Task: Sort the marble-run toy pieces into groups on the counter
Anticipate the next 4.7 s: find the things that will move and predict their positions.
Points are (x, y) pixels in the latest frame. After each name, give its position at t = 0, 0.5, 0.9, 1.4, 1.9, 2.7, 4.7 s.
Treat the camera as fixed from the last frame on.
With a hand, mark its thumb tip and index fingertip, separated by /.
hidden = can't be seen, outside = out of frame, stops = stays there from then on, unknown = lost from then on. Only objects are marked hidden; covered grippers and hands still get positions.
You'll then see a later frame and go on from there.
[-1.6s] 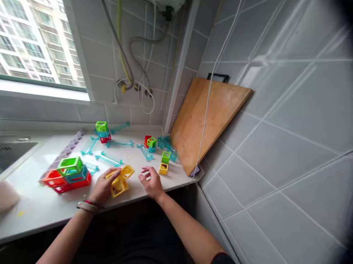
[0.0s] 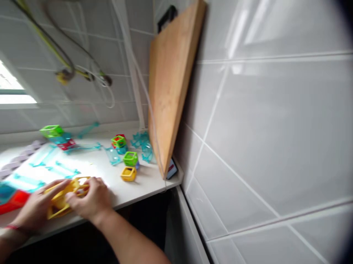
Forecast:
yellow cube block: (82, 187) (101, 181) (101, 182) (103, 179) (98, 171) (86, 167) (86, 167)
yellow cube block: (62, 204) (53, 207) (46, 209) (36, 212) (44, 210) (55, 205) (80, 185)
yellow cube block: (55, 192) (44, 196) (35, 199) (23, 204) (26, 202) (35, 202) hidden
left hand: (87, 176)/(90, 182) (56, 210)/(55, 213) (34, 221)/(31, 225) (34, 194)/(42, 190) (39, 192)/(51, 188) (33, 197)/(40, 192) unknown
right hand: (67, 198)/(82, 185) (84, 189)/(92, 185) (80, 192)/(90, 188) (83, 187)/(90, 185) (77, 188)/(87, 172) (50, 218)/(64, 197) (73, 190)/(85, 180)

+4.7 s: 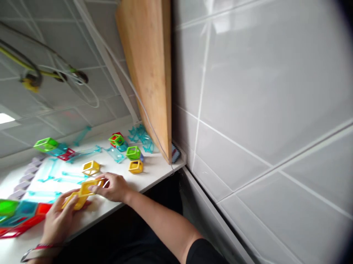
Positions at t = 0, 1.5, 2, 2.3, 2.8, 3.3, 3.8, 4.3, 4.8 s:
yellow cube block: (90, 188) (98, 175) (107, 136) stops
yellow cube block: hidden (51, 218) (54, 216) (52, 216) (56, 214) (66, 174) (80, 165) stops
right hand: (84, 193)/(92, 183) (91, 178)/(102, 164) (101, 139)/(108, 132) (103, 142)/(109, 129) (101, 188)/(103, 189) (99, 187)/(101, 190) (101, 185)/(100, 186) (102, 184)/(100, 186) (100, 185)/(101, 191)

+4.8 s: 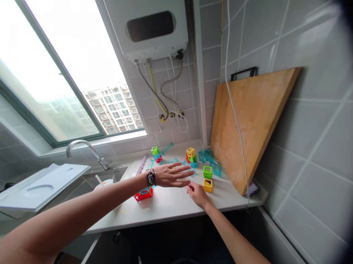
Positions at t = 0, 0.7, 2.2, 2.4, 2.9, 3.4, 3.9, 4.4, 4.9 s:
joined green and blue cubes: (208, 173) (208, 173) (183, 174) (184, 172) (188, 179) (188, 180) (200, 181) stops
left hand: (180, 182)/(190, 187) (177, 190)/(173, 200) (177, 181)/(180, 176) (180, 174)/(182, 174) (183, 177)/(184, 179) (182, 179)/(186, 178) (168, 208)/(172, 206) (139, 202)/(140, 195) (175, 175)/(175, 162)
right hand: (188, 186)/(187, 191) (187, 186)/(186, 189) (182, 171)/(184, 163) (184, 169)/(186, 161) (191, 179)/(192, 176) (193, 178)/(193, 175) (205, 180)/(207, 179) (209, 185)/(218, 199) (207, 184)/(217, 197)

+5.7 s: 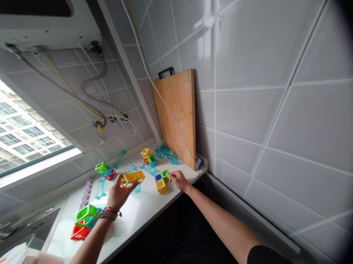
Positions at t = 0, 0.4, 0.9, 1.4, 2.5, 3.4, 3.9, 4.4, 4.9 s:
yellow cube block: (138, 177) (136, 186) (128, 188) (132, 191) (138, 196) (138, 200) (136, 214) (135, 210) (134, 200)
yellow cube block: (129, 180) (126, 193) (119, 195) (125, 196) (127, 199) (125, 199) (123, 174) (119, 182) (120, 185)
left hand: (138, 183)/(129, 178) (136, 193)/(127, 191) (126, 193)/(121, 191) (128, 194)/(125, 192) (130, 201)/(129, 190) (125, 198)/(126, 194) (127, 177)/(122, 174) (123, 175)/(120, 173) (112, 218)/(112, 212)
right hand: (167, 175)/(171, 185) (140, 200)/(144, 180) (140, 193)/(139, 190) (140, 197)/(141, 188) (137, 204)/(138, 194) (136, 207)/(142, 201) (136, 219)/(140, 212) (136, 217)/(138, 211) (132, 205)/(134, 199)

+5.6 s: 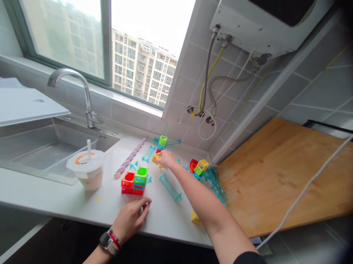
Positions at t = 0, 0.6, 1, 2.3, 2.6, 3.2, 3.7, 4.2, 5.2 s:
yellow cube block: (157, 158) (152, 156) (150, 159) (150, 164) stops
curved teal track: hidden hidden hidden (221, 187) (218, 187) (226, 200) (168, 256) (153, 202) (151, 201)
curved teal track: hidden hidden hidden (220, 183) (217, 184) (228, 208) (200, 255) (226, 220) (176, 174)
right hand: (156, 160)/(160, 157) (150, 155)/(158, 154) (145, 160)/(152, 156) (219, 201)/(218, 196) (219, 195)/(225, 190) (231, 216)/(233, 207) outside/(200, 244) (228, 226)/(228, 218) (183, 169)/(186, 165)

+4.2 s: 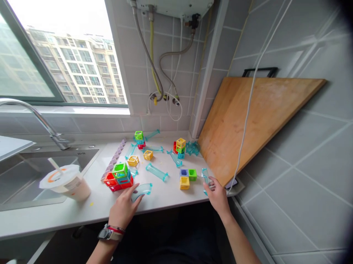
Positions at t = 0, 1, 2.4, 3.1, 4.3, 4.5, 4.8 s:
curved teal track: (206, 180) (159, 161) (162, 164) stops
translucent teal track: hidden hidden (199, 149) (164, 212) (147, 211) (145, 211) (140, 176)
left hand: (142, 193)/(139, 184) (140, 195)/(136, 189) (128, 200)/(129, 199) (166, 209)/(169, 208) unknown
right hand: (206, 183)/(208, 178) (162, 155)/(165, 150) (201, 154)/(200, 157) unknown

